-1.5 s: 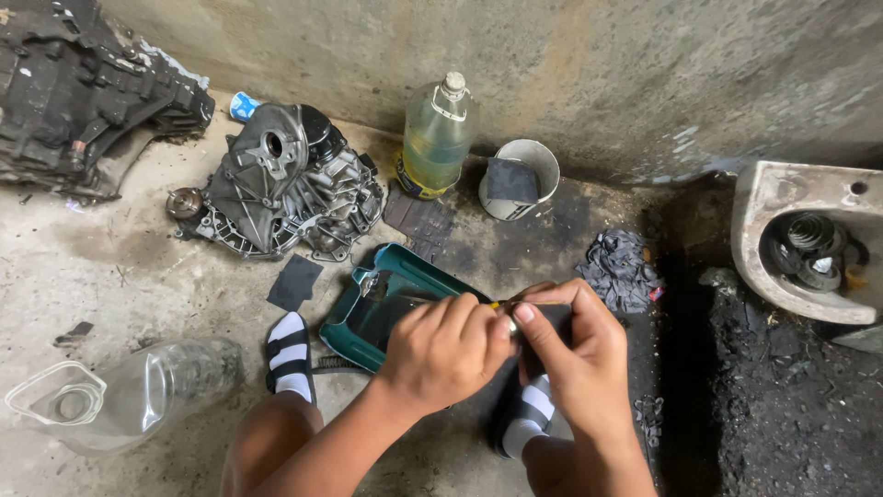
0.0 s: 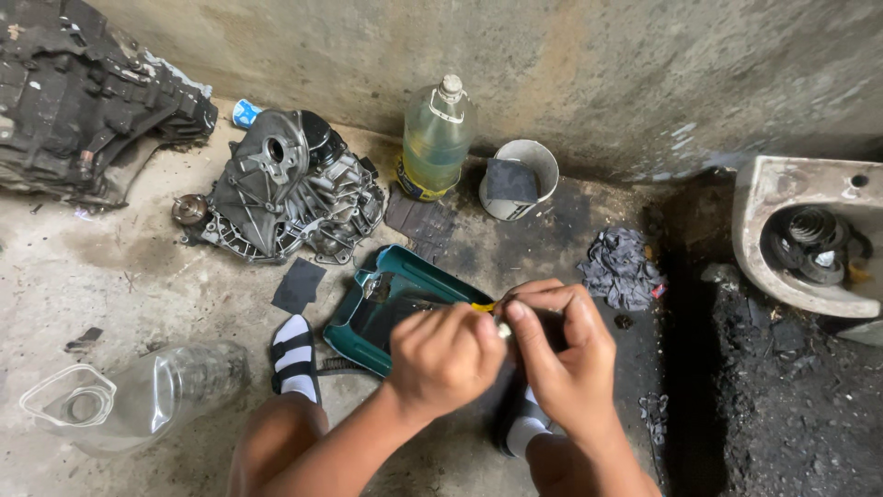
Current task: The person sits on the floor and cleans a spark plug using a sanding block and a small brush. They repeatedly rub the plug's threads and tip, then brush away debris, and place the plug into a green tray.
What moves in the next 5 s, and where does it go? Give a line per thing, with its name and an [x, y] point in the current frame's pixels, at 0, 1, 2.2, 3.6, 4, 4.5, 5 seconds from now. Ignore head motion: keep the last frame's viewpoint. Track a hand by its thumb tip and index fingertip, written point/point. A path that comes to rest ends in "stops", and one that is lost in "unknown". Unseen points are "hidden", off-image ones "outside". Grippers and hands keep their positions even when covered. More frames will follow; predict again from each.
spark plug: [498, 330] [480, 311] [496, 315] [492, 316] [472, 314] [467, 319] [464, 317]
folded gray sandpaper with yellow edge: [544, 329] [527, 331] [545, 323] [541, 334] [519, 334] [507, 342] [505, 339]
left hand: [481, 305]/[475, 325] [461, 281]/[468, 321] [490, 313]/[484, 324] [495, 334]/[501, 307] [473, 321]/[495, 305] [463, 327]/[476, 310] [460, 324]/[474, 310]
right hand: [510, 314]/[516, 310] [504, 321]/[506, 310] [525, 300]/[528, 291] [541, 318]/[531, 319] [517, 317]/[508, 322] [500, 312]/[495, 321] [492, 314]/[499, 325]

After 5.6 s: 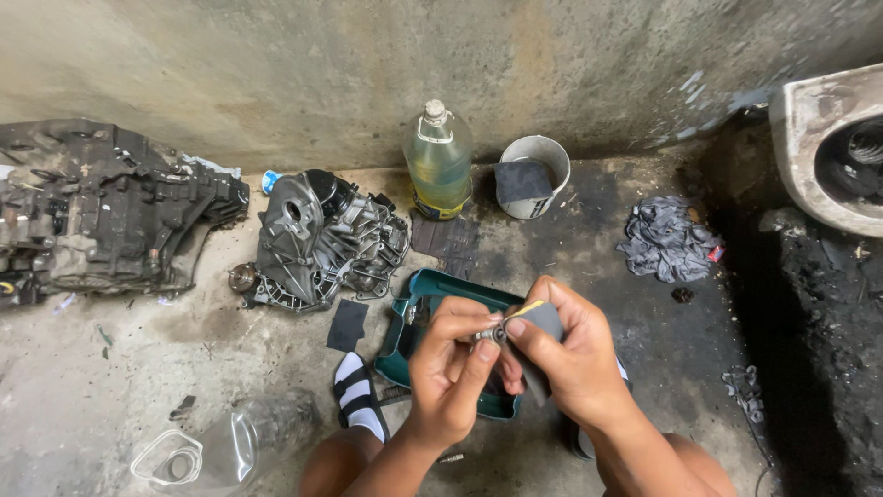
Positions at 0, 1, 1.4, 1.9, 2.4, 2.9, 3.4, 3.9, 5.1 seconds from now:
spark plug: [490, 334] [482, 331] [484, 332] [488, 336] [482, 336] [483, 342] [479, 338] [480, 341] [482, 315]
folded gray sandpaper with yellow edge: [537, 340] [528, 341] [527, 339] [531, 340] [527, 344] [525, 344] [520, 343] [522, 347] [522, 327]
left hand: [489, 346]/[495, 321] [487, 349]/[476, 326] [484, 347]/[473, 326] [483, 348]/[489, 326] [478, 346]/[482, 327] [470, 339]/[479, 330] [468, 335]/[476, 331] [468, 331]/[479, 332] [483, 328]/[485, 305]
right hand: [512, 320]/[528, 329] [506, 323]/[522, 334] [503, 323]/[523, 333] [508, 321]/[526, 331] [504, 324]/[524, 332] [498, 330]/[519, 334] [496, 329]/[516, 334] [500, 330]/[518, 336] [503, 306]/[517, 315]

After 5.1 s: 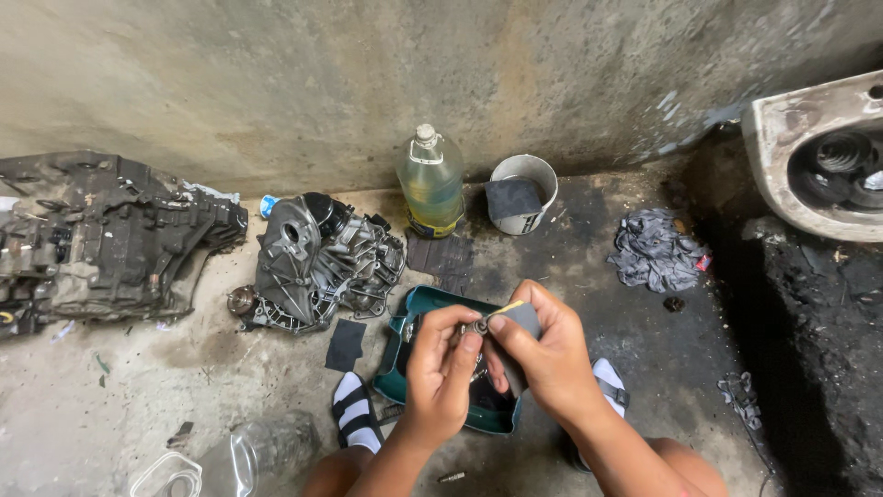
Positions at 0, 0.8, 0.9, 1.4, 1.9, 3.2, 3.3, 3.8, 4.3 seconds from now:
spark plug: [476, 327] [472, 335] [473, 335] [474, 339] [473, 342] [503, 320] [506, 320] [506, 328] [513, 331]
folded gray sandpaper with yellow edge: [515, 337] [513, 343] [513, 343] [517, 344] [514, 346] [557, 328] [563, 325] stops
left hand: [477, 340]/[479, 318] [470, 343]/[474, 328] [468, 344]/[474, 327] [475, 352]/[473, 331] [472, 353]/[475, 331] [502, 329]/[513, 314] [506, 329]/[514, 313] [516, 337]/[515, 319] [516, 342]/[512, 327]
right hand: [496, 318]/[510, 326] [491, 329]/[509, 334] [490, 330]/[507, 335] [494, 329]/[512, 337] [491, 331]/[509, 337] [540, 307]/[555, 318] [544, 308]/[557, 317] [544, 312]/[563, 322] [543, 311]/[563, 322]

